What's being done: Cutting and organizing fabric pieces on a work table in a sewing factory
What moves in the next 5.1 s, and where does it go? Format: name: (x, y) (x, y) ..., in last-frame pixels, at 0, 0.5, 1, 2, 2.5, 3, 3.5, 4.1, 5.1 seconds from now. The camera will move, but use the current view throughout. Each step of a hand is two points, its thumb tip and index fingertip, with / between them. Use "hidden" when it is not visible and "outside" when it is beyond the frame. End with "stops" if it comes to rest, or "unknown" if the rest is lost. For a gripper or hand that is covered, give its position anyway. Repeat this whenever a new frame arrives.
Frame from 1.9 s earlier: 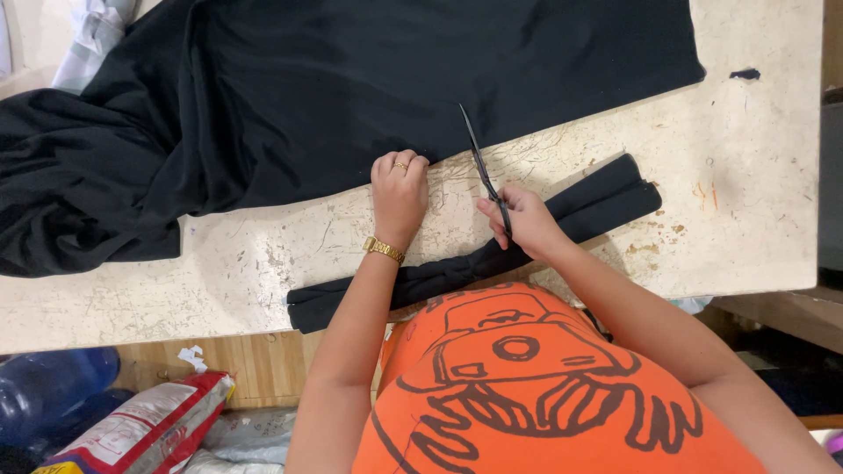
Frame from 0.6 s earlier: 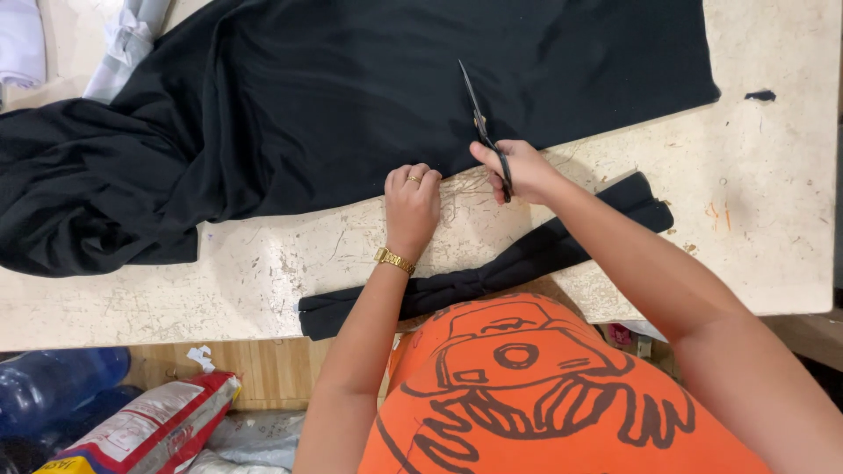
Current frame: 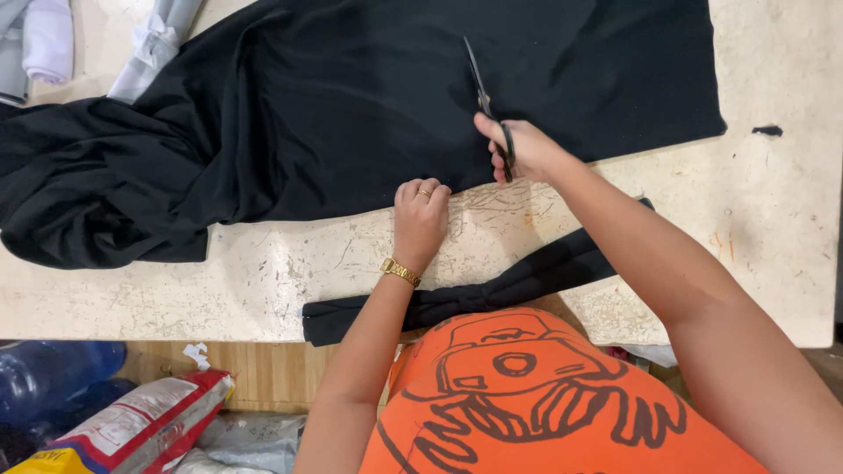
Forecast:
black-handled scissors: (485, 103) (479, 79) (476, 55) (468, 5) outside (776, 166) outside (713, 238) (755, 228)
small black fabric piece: hidden hidden hidden (596, 42) (614, 39) (750, 171) (788, 228) (742, 256) (742, 253)
long black fabric strip: (494, 292) (494, 292) (494, 292) (494, 292) (494, 292) (494, 292) (494, 292) (494, 292) (686, 145)
left hand: (446, 194)/(448, 193) (445, 196)/(447, 194) (443, 194)/(447, 192) (438, 188)/(447, 185) (435, 185)/(444, 183) (445, 188)/(449, 186) (444, 191)/(450, 191) (472, 253)/(463, 222) (737, 221)/(703, 157)
right hand: (473, 117)/(488, 147) (467, 91)/(483, 124) (468, 63)/(483, 100) (454, 11)/(475, 44) (519, 28)/(556, 7) (728, 195)/(782, 197) outside (684, 279)/(701, 296) (658, 252)/(693, 196)

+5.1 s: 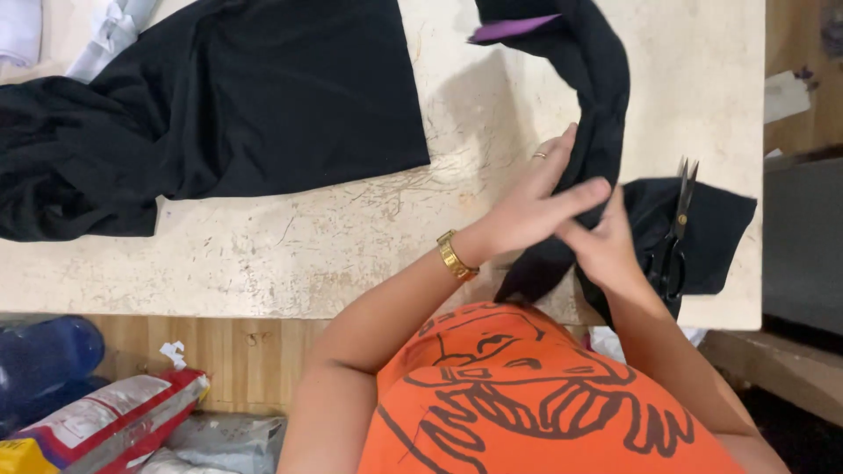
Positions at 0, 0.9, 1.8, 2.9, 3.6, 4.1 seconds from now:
large black fabric: (224, 112) (224, 112) (224, 112) (208, 95) (192, 73) (133, 82)
long black fabric strip: (599, 132) (674, 64) stops
grey and lilac fabric bundle: (112, 33) (112, 33) (371, 131) (505, 224) stops
left hand: (592, 180)/(577, 128) (121, 70)/(84, 49) (329, 170)/(325, 135) (205, 41)/(178, 21) (176, 56)/(169, 45) (300, 156)/(293, 76)
right hand: (555, 224)/(586, 171) (500, 48)/outside (408, 162)/(431, 134) outside outside (345, 140)/(339, 122)

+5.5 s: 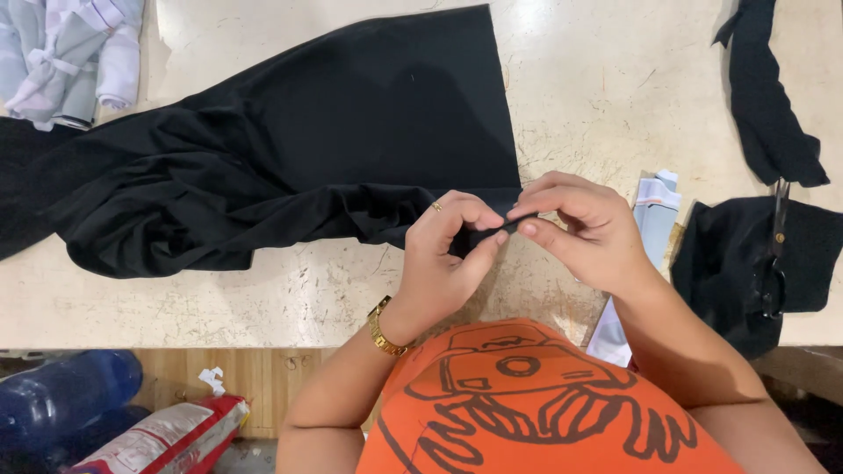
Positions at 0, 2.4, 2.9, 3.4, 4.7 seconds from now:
large black fabric: (303, 165) hidden (336, 130) (331, 176) (320, 182)
left hand: (501, 229)/(498, 222) (116, 244)/(106, 233) (248, 210)/(256, 187) (186, 203)/(147, 163) (316, 242)/(309, 245)

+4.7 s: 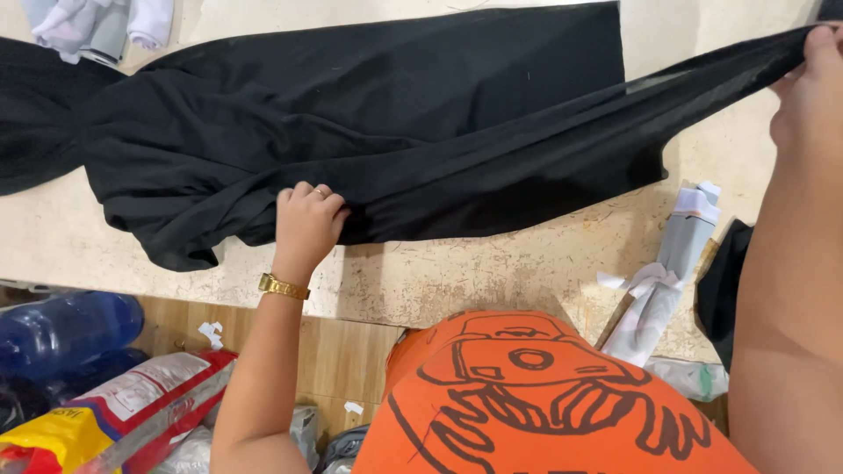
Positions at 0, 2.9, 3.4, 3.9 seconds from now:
large black fabric: (362, 145) hidden hidden outside

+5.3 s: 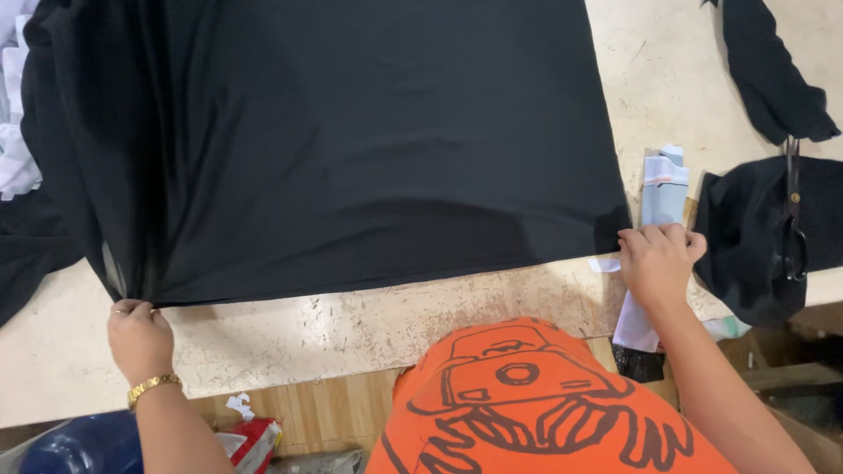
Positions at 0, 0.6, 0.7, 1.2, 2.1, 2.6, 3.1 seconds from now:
grey and lilac fabric bundle: (656, 224) (660, 249) (661, 251) (588, 207) (508, 201) (520, 202) (492, 171)
white fabric tie strip: hidden hidden hidden hidden (522, 198) (525, 196) (517, 173)
left hand: (150, 316)/(153, 316) (182, 316)/(169, 296) (202, 303)/(181, 281) (476, 253)/(492, 215) (529, 202)/(465, 140) (536, 212)/(479, 149) (512, 196)/(433, 120)
right hand: (629, 236)/(622, 238) (638, 261)/(689, 233) (641, 264)/(675, 253) (584, 251)/(601, 202) (520, 194)/(532, 178) (523, 158)/(532, 174) (555, 127)/(558, 107)

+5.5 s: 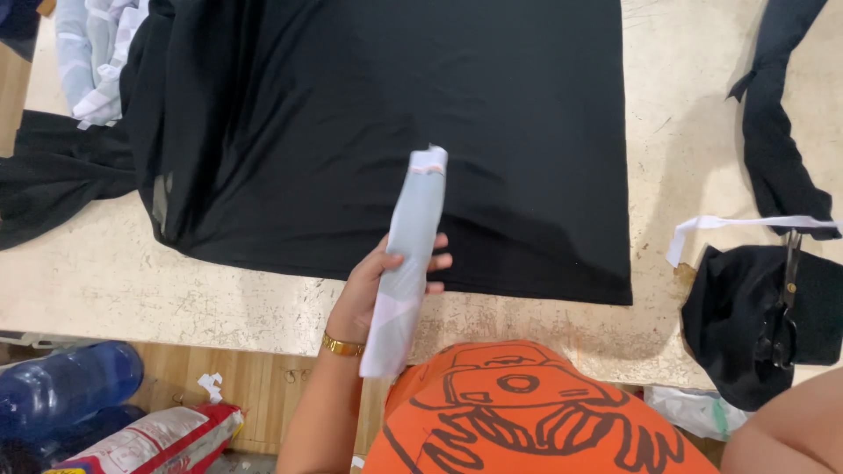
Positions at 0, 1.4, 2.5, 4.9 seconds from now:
grey and lilac fabric bundle: (407, 261) (483, 220) (518, 218) (458, 204)
left hand: (403, 261)/(418, 221) (457, 220)/(453, 180) (369, 202)/(375, 183) (167, 254)/(135, 233)
right hand: (818, 147)/(835, 104) (522, 199)/(482, 207) (642, 197)/(617, 171) (809, 128)/(787, 108)

